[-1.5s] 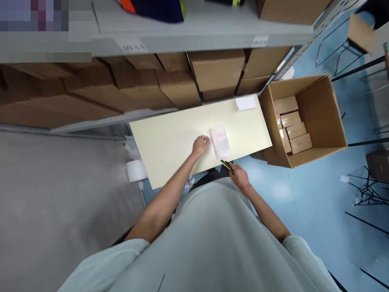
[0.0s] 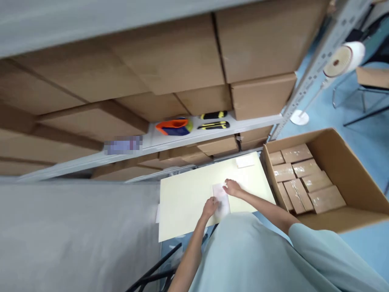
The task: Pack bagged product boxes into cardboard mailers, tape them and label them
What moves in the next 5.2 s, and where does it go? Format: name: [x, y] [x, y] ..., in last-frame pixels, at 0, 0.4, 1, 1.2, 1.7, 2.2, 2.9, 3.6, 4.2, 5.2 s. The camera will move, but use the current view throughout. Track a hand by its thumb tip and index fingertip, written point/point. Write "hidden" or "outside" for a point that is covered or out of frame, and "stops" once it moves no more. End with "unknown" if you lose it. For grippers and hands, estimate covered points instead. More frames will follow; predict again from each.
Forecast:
pink product box in white foam bag: [221, 199] [223, 197] [244, 196] [246, 197] [238, 197] [238, 198] [185, 206] [180, 212] [183, 208] [167, 194]

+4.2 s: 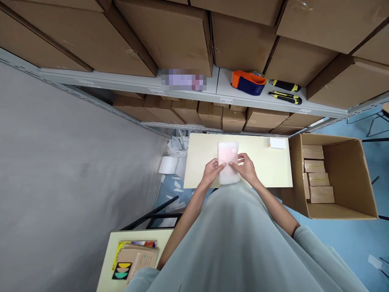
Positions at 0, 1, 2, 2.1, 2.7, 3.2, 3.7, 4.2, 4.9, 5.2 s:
pink product box in white foam bag: [229, 163] [198, 148] stops
brown cardboard mailer box: hidden hidden hidden hidden outside outside outside outside [179, 229] [224, 173]
left hand: [226, 163]/[224, 163] [193, 152]/[191, 149] [181, 167]/[182, 169] [176, 175]/[177, 178] outside outside outside unknown
right hand: [230, 162]/[237, 156] [203, 145]/[205, 144] [201, 157]/[206, 157] [200, 165]/[207, 166] outside/[176, 282] outside unknown

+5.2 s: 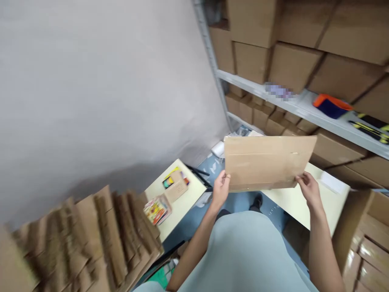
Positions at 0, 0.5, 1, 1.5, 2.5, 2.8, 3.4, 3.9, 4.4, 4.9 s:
brown cardboard mailer box: [267, 162] [279, 168] [283, 174] [289, 171] [293, 163] [298, 162] [298, 164] [297, 163] [296, 161] [295, 159]
left hand: [230, 173]/[232, 174] [261, 157]/[259, 156] [271, 154]/[269, 155] [269, 153]/[270, 153] [273, 156]/[274, 155] [278, 159]/[279, 156] [278, 161]/[279, 148] [279, 156]/[280, 155] [278, 153]/[280, 151] [312, 112]/[317, 110]
right hand: [295, 175]/[297, 173] [309, 191]/[305, 189] [305, 194]/[300, 198] [311, 195]/[308, 198] [306, 170]/[306, 166] [303, 164]/[306, 154] [321, 168]/[318, 169] [312, 175]/[312, 174] [318, 168]/[315, 167] [333, 112]/[333, 108]

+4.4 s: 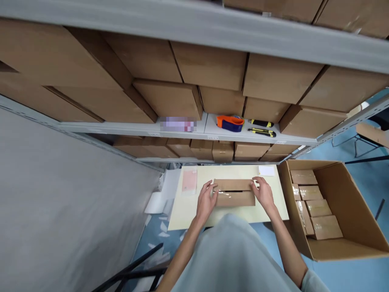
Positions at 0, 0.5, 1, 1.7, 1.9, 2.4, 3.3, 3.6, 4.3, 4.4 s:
orange and blue tape dispenser: [230, 122] [230, 122] [224, 123] [236, 168] [239, 185] [235, 198] [239, 208] [238, 210] [237, 214] [236, 214]
left hand: [217, 189]/[218, 185] [218, 142]/[222, 139] [225, 133]/[228, 129] [228, 184]/[230, 179] [231, 202]/[233, 197] [225, 204]/[222, 193] [223, 215]/[228, 210] [225, 219]/[230, 213] [222, 216]/[223, 216] [221, 215]/[222, 215]
right hand: [253, 181]/[251, 180] [235, 134]/[233, 130] [230, 128]/[229, 123] [234, 175]/[232, 170] [237, 193]/[232, 190] [233, 207]/[232, 200] [240, 221]/[240, 215] [240, 224]/[241, 219] [240, 229]/[243, 223] [239, 228]/[243, 222]

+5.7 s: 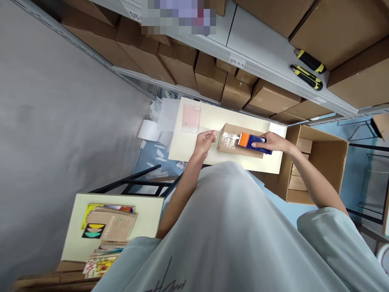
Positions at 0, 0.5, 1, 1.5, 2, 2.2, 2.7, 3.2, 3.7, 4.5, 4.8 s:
orange and blue tape dispenser: [254, 143] [253, 145] [254, 146] [254, 146] [261, 147] [277, 150] [293, 153] [285, 152] [295, 155] [295, 160] [293, 162]
left hand: [218, 131]/[217, 134] [220, 135]/[219, 137] [222, 137]/[216, 134] [245, 159]/[235, 129] [243, 157]/[235, 131] [243, 156]/[235, 130] [243, 154]/[235, 129] [251, 159]/[249, 130] [259, 159]/[271, 138] [259, 163]/[271, 143] [256, 164]/[268, 143]
right hand: [251, 147]/[262, 148] [248, 148]/[259, 150] [248, 149]/[260, 150] [247, 149]/[259, 151] [254, 151]/[263, 151] [269, 153]/[278, 159] [289, 156]/[289, 159] [279, 154]/[282, 157] [294, 159]/[290, 161] [296, 165]/[292, 166] [295, 167]/[291, 167]

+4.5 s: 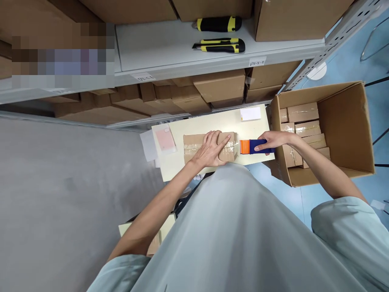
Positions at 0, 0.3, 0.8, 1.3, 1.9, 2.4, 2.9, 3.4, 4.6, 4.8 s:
brown cardboard mailer box: [209, 148] [209, 148] [209, 148] [209, 148] [209, 148] [209, 148] [209, 148] [203, 150] [206, 127] [207, 131]
orange and blue tape dispenser: [256, 147] [249, 151] [238, 151] [240, 139] [159, 52] [142, 39] [146, 37] stops
left hand: [227, 162]/[231, 135] [222, 164]/[225, 138] [215, 163]/[218, 139] [218, 160]/[216, 135] [170, 102]/[162, 74] [161, 95]/[156, 72] [164, 152]/[154, 143] [186, 155]/[177, 150] [183, 156]/[185, 152] [188, 157]/[190, 153]
right hand: [255, 154]/[263, 152] [248, 158]/[258, 156] [232, 156]/[244, 156] [236, 142]/[249, 141] [174, 76]/[174, 69] [153, 50]/[154, 46] [207, 115]/[211, 93] [215, 153]/[223, 137] [224, 149]/[226, 150] [225, 151]/[226, 152]

